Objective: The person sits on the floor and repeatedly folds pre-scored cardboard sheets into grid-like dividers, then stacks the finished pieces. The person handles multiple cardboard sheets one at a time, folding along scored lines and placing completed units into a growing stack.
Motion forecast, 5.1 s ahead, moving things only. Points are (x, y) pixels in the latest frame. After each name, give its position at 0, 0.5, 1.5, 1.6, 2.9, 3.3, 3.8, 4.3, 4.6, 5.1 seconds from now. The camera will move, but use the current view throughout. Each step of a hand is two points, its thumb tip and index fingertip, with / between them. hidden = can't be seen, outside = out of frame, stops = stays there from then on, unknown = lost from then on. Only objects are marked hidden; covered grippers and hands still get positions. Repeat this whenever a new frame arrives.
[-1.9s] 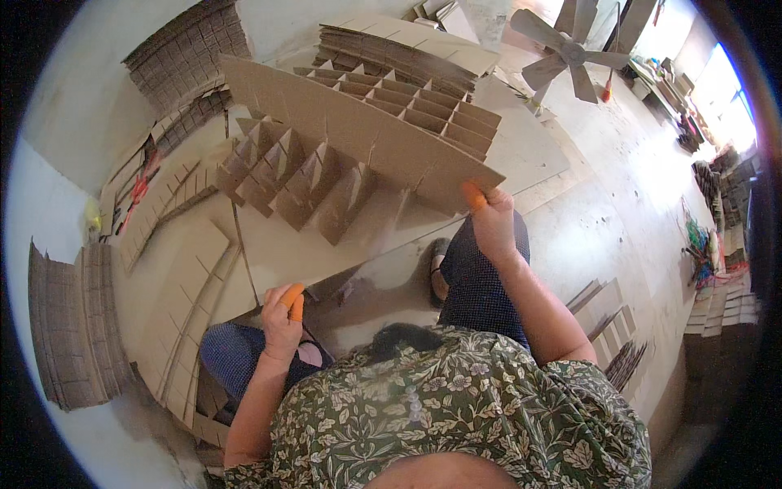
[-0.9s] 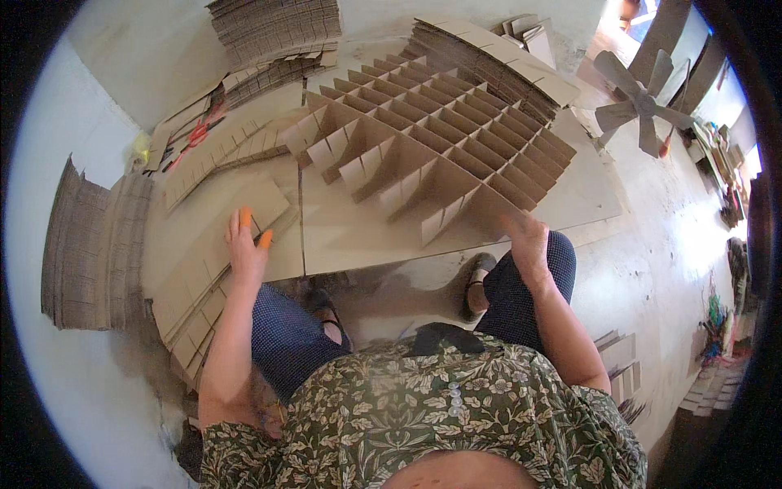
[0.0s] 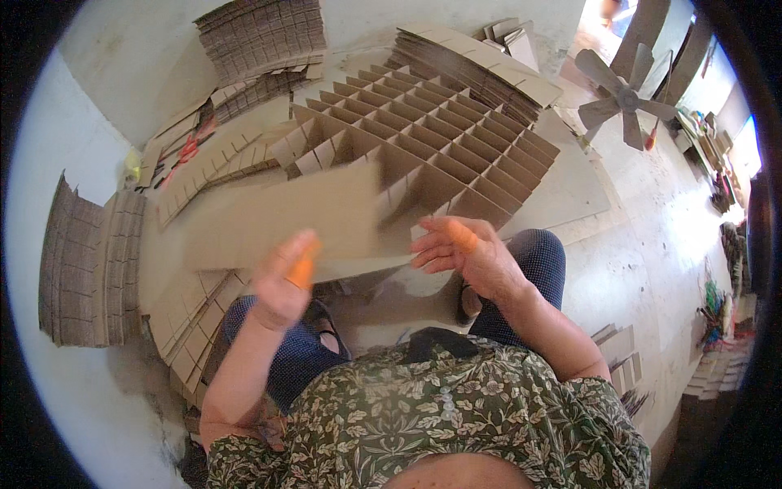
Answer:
long slotted cardboard strip: (287, 220) (397, 113) (391, 171) (391, 171) (373, 176) (365, 163) (368, 167) (370, 164) hidden hidden
long slotted cardboard strip: (181, 308) (181, 308) (181, 308) (181, 308) (200, 268) (199, 268) (195, 265) (229, 215) (288, 185) (397, 158)
left hand: (314, 261)/(308, 236) (345, 288)/(347, 275) (348, 279)/(350, 270) (349, 279)/(350, 270) (259, 231)/(255, 224) (257, 231)/(255, 226) (246, 225)/(244, 213) (295, 234)/(292, 216) (361, 257)/(361, 239) (330, 236)/(333, 221)
right hand: (441, 222)/(419, 232) (522, 203)/(516, 190) (489, 219)/(491, 210) (488, 220)/(489, 210) (484, 231)/(477, 207) (360, 189)/(371, 152) (399, 180)/(386, 159) (357, 189)/(362, 190) (428, 183)/(416, 185) (498, 238)/(499, 232)

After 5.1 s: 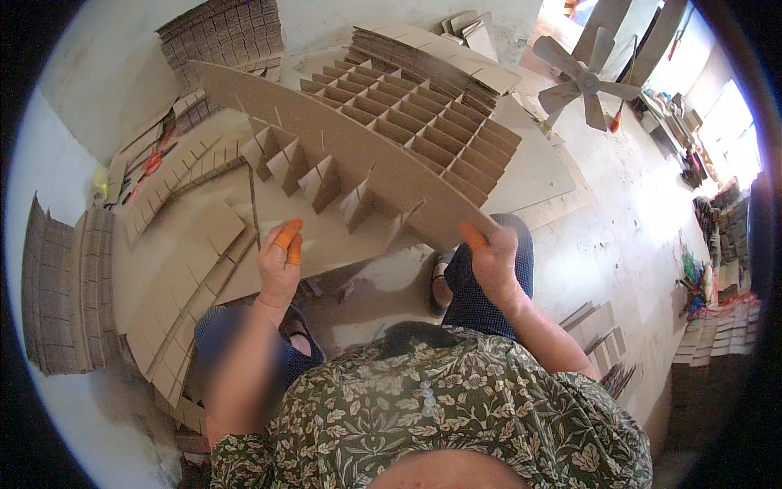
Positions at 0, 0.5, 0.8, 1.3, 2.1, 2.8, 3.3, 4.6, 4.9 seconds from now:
cardboard grid divider: (391, 132) (391, 132) (391, 132) (391, 132) (391, 132) (391, 132) (378, 146) (698, 238) (715, 339)
long slotted cardboard strip: (348, 147) (355, 148) (350, 163) (338, 168) (336, 192) (338, 185) (341, 190) hidden hidden
left hand: (296, 237)/(298, 222) (295, 238)/(296, 224) (296, 238)/(296, 225) (297, 237)/(298, 224) (296, 233)/(297, 221) (321, 237)/(321, 224) (335, 235)/(330, 222) (353, 282)/(358, 274) (359, 283)/(363, 281)
right hand: (462, 223)/(463, 218) (450, 229)/(449, 221) (446, 225)/(444, 220) (438, 233)/(439, 230) (456, 241)/(430, 200) (437, 234)/(414, 196) (431, 242)/(421, 205) (675, 288)/(679, 283) (677, 397)/(681, 392)

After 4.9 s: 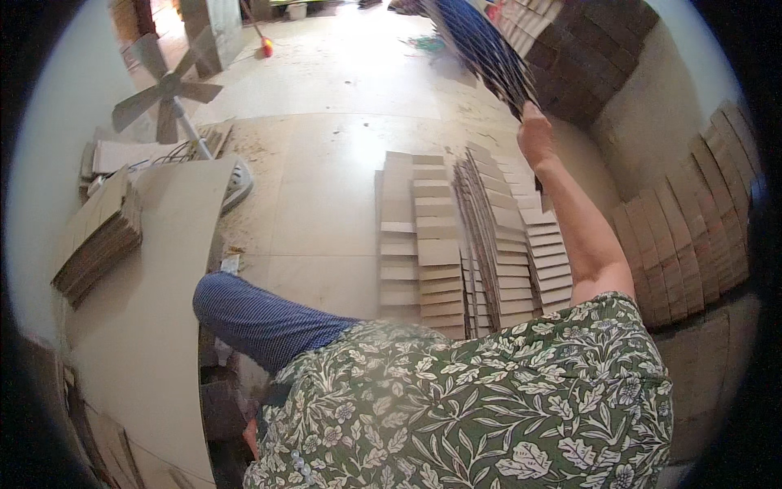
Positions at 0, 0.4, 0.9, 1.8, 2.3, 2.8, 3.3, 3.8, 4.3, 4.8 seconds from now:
cardboard grid divider: (489, 55) (526, 216) (536, 209) (484, 203) stops
long slotted cardboard strip: hidden hidden hidden (62, 238) (62, 238) (66, 224) (64, 277) (87, 299) (97, 319) (94, 316)
long slotted cardboard strip: hidden hidden hidden hidden hidden hidden (123, 223) (111, 267) stops
pair of slotted cardboard strips: hidden hidden hidden hidden hidden hidden hidden (52, 333) (76, 379) (83, 380)
left hand: (257, 401)/(256, 395) (249, 387)/(249, 384) (249, 393)/(249, 391) (203, 440)/(195, 434) (187, 472)/(179, 467) (184, 466)/(177, 461) (163, 404)/(163, 398) (118, 313)/(126, 317) (119, 351)/(132, 353) (125, 359)/(134, 364)
right hand: (525, 119)/(523, 112) (534, 244)/(535, 239) (546, 254)/(548, 246) (457, 184)/(457, 187) (141, 259)/(129, 241) (115, 203)/(114, 198) (123, 280)/(119, 277) (135, 302)/(131, 285) (134, 279)/(138, 285) (128, 262)/(127, 268)

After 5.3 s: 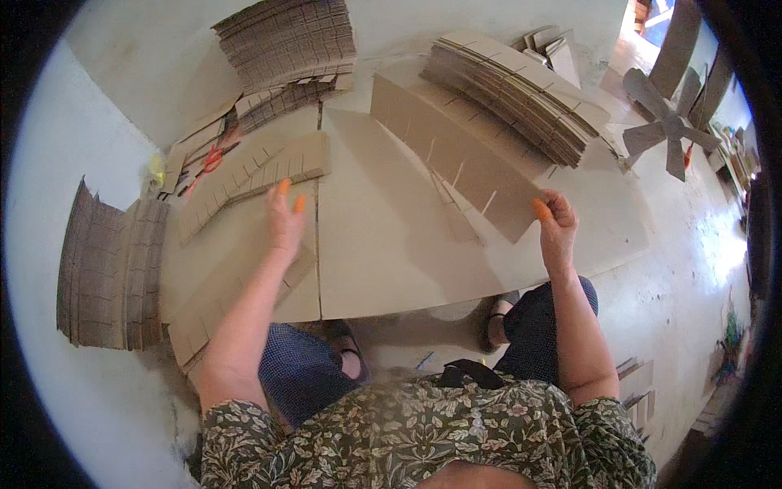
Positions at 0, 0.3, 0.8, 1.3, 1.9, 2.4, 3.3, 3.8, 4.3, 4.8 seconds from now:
long slotted cardboard strip: (458, 153) (433, 161) (434, 168) (464, 168) (427, 130) (443, 157) (428, 171) (425, 180) (411, 175) (410, 183)
many-slotted cardboard strip: (229, 183) (220, 194) (231, 209) (233, 206) (346, 252) (403, 305) (381, 288) (425, 301) (411, 306) (399, 314)
many-slotted cardboard strip: hidden hidden hidden hidden hidden (254, 179) (254, 179) (254, 179) (236, 191) (253, 212)
left hand: (300, 200)/(283, 184) (265, 185)/(239, 169) (289, 191)/(268, 167) (295, 179)/(283, 171) (405, 190)/(396, 195) (452, 224)/(447, 223) (464, 225)/(458, 225) (471, 229)/(465, 232) (289, 182)/(263, 155) (311, 188)/(300, 165)
right hand: (537, 201)/(534, 198) (512, 219)/(514, 210) (502, 246)/(500, 241) (532, 233)/(529, 235) (504, 240)/(504, 237) (509, 236)/(507, 232) (505, 247)/(502, 241) (488, 243)/(499, 205) (488, 246)/(475, 214) (497, 263)/(483, 216)

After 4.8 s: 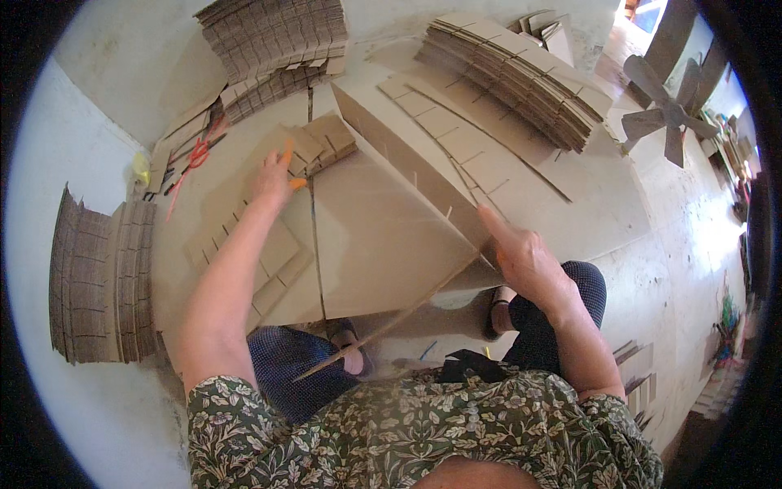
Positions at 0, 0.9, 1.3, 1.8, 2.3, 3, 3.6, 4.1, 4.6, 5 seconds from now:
long slotted cardboard strip: (409, 171) (415, 161) (445, 171) (434, 178) (417, 182) (469, 183) (444, 165) (440, 168) (445, 170) (445, 175)
many-slotted cardboard strip: (403, 312) (403, 325) (422, 313) (429, 314) (420, 338) (464, 311) (462, 307) (460, 289) (464, 321) (459, 324)
many-slotted cardboard strip: (242, 208) (357, 281) (421, 291) (410, 292) (407, 306) (428, 273) (415, 281) (406, 280) (432, 301) (432, 299)
many-slotted cardboard strip: hidden (285, 202) (285, 202) (263, 197) (341, 259) (379, 247) (380, 244) (370, 247) (417, 274) (409, 278)
many-slotted cardboard strip: hidden hidden hidden hidden hidden (231, 212) (243, 200) (263, 225) (324, 268) (344, 264)
left hand: (302, 180)/(289, 156) (420, 207)/(412, 207) (370, 184)/(354, 165) (277, 168)/(272, 174) (395, 181)/(383, 192) (270, 208)/(249, 179) (285, 182)/(270, 171) (279, 159)/(268, 169) (361, 156)/(357, 166) (390, 173)/(387, 180)
right hand: (502, 254)/(487, 205) (503, 265)/(490, 218) (518, 259)/(500, 216) (515, 266)/(501, 223) (508, 271)/(496, 232) (545, 224)/(538, 195) (472, 188)/(465, 149) (478, 191)/(461, 161) (500, 211)/(488, 180) (488, 209)/(481, 190)

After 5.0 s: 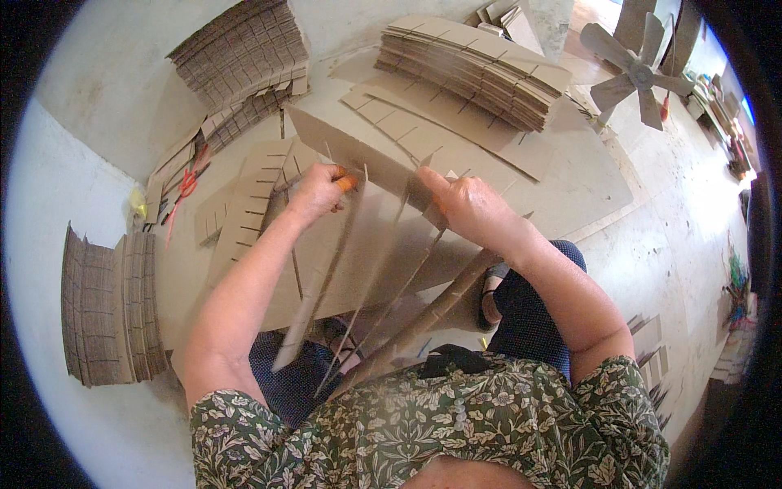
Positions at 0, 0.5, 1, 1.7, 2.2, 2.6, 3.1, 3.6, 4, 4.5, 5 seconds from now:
long slotted cardboard strip: (391, 174) (403, 168) (396, 153) (398, 167) (395, 165) (397, 170) (383, 167) (405, 138) (411, 121) (435, 148) (435, 148)
pair of slotted cardboard strips: (415, 134) (415, 134) (415, 134) (415, 134) (415, 134) (415, 134) (415, 134) (415, 134) (415, 134) (415, 134) (459, 152)
many-slotted cardboard strip: (430, 315) (430, 307) (400, 260) (436, 297) (436, 303) (433, 308) (428, 295) (414, 249) (406, 226) (386, 243) (386, 243)
many-slotted cardboard strip: (397, 293) (398, 290) (370, 248) (409, 273) (411, 285) (412, 280) (396, 276) (381, 235) (378, 209) stops
many-slotted cardboard strip: (373, 275) (379, 267) (348, 237) (380, 263) (386, 262) (388, 263) (378, 256) (363, 214) (340, 187) (347, 195) (347, 195)
many-slotted cardboard strip: (320, 269) (362, 245) (310, 223) (311, 227) (328, 247) (330, 252) (322, 248) (342, 212) (331, 154) (321, 181) (321, 181)
many-slotted cardboard strip: (248, 208) (247, 209) (243, 220) (243, 227) (294, 250) (302, 245) (297, 237) (320, 197) (312, 152) (300, 165) (300, 165)
left hand: (353, 179)/(352, 186) (304, 168)/(292, 161) (265, 182)/(256, 176) (251, 171)/(248, 175) (319, 151)/(318, 160) (317, 154)/(316, 157) (297, 156)/(296, 153) (263, 195)/(256, 175) (261, 261)/(237, 236) (238, 269)/(236, 264) (236, 274)/(233, 267)
right hand: (442, 201)/(432, 183) (441, 190)/(432, 170) (436, 165)/(416, 139) (445, 181)/(436, 168) (455, 187)/(445, 172) (447, 187)/(442, 175) (432, 173)/(421, 160) (442, 146)/(432, 134) (442, 143)/(441, 124) (477, 184)/(482, 161) (510, 184)/(517, 160)

